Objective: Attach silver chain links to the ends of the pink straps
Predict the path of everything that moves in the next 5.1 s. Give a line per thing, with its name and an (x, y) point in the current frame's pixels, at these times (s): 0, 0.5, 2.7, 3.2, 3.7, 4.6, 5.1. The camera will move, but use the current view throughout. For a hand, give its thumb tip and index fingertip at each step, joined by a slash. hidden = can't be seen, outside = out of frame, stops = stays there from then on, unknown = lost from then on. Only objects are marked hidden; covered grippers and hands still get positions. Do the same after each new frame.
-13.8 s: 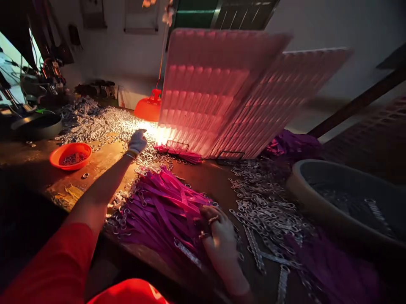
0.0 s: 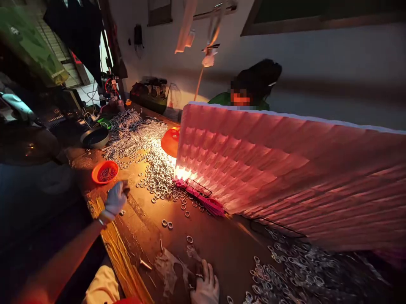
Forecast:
large bundle of pink straps: hidden outside outside outside outside hidden (177, 258)
left hand: (130, 189)/(133, 182) (122, 236)/(125, 220) outside outside unknown
right hand: (194, 284)/(192, 273) (180, 295)/(184, 280) outside outside outside unknown

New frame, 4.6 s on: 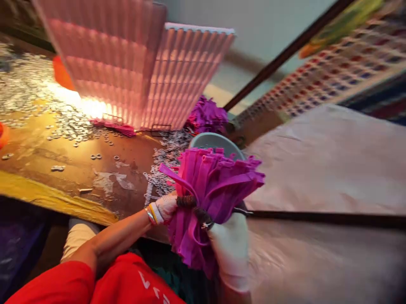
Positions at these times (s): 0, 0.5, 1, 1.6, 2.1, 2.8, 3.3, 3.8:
large bundle of pink straps: (204, 203) (102, 174) (105, 171) (111, 165) (105, 166) stops
small bunch of pink straps: hidden (189, 221) (189, 221) (189, 221) (189, 221) (202, 216) stops
left hand: (194, 201)/(195, 198) (106, 187)/(110, 186) (89, 205)/(93, 197) (95, 189)/(101, 175) (95, 184)/(104, 171) (97, 169)/(105, 156) (83, 186)/(95, 176) (91, 180)/(105, 167)
right hand: (198, 207)/(209, 200) (110, 180)/(116, 164) (103, 190)/(102, 176) (98, 195)/(102, 185) (104, 195)/(110, 182) (196, 221)/(200, 216) (150, 199)/(151, 197) (148, 197)/(146, 194)

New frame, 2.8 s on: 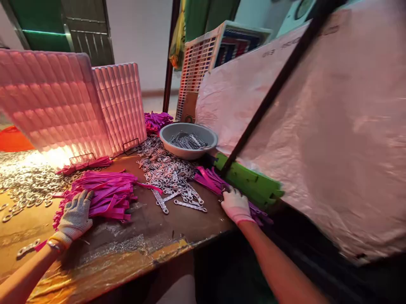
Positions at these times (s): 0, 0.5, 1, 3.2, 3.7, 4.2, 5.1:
large bundle of pink straps: (100, 196) (100, 196) (100, 196) (100, 196) (100, 192) (93, 207) (93, 195)
small bunch of pink straps: (225, 191) (224, 194) (224, 194) hidden (225, 187) (211, 182) (229, 193)
single pink strap: (149, 187) (149, 187) (149, 187) (149, 187) (149, 187) (149, 187) (140, 183)
left hand: (89, 214)/(92, 192) (76, 247)/(89, 223) (86, 235)/(98, 207) (96, 219)/(101, 192) (101, 207)/(109, 188) (97, 244)/(109, 222) (102, 220)/(109, 200)
right hand: (226, 199)/(225, 193) (167, 209)/(167, 207) (164, 209)/(160, 209) unknown

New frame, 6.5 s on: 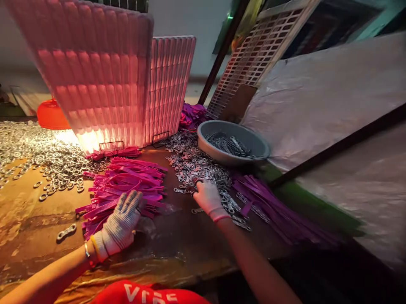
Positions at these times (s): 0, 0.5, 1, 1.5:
handful of silver chain links: (193, 176) (197, 172) (188, 189) (188, 189)
left hand: (136, 224)/(145, 201) (130, 199)/(139, 183) (133, 199)/(139, 182) (133, 200)/(142, 182)
right hand: (193, 189)/(195, 187) (184, 181)/(186, 177) (239, 212)/(239, 200) (185, 154)/(189, 151)

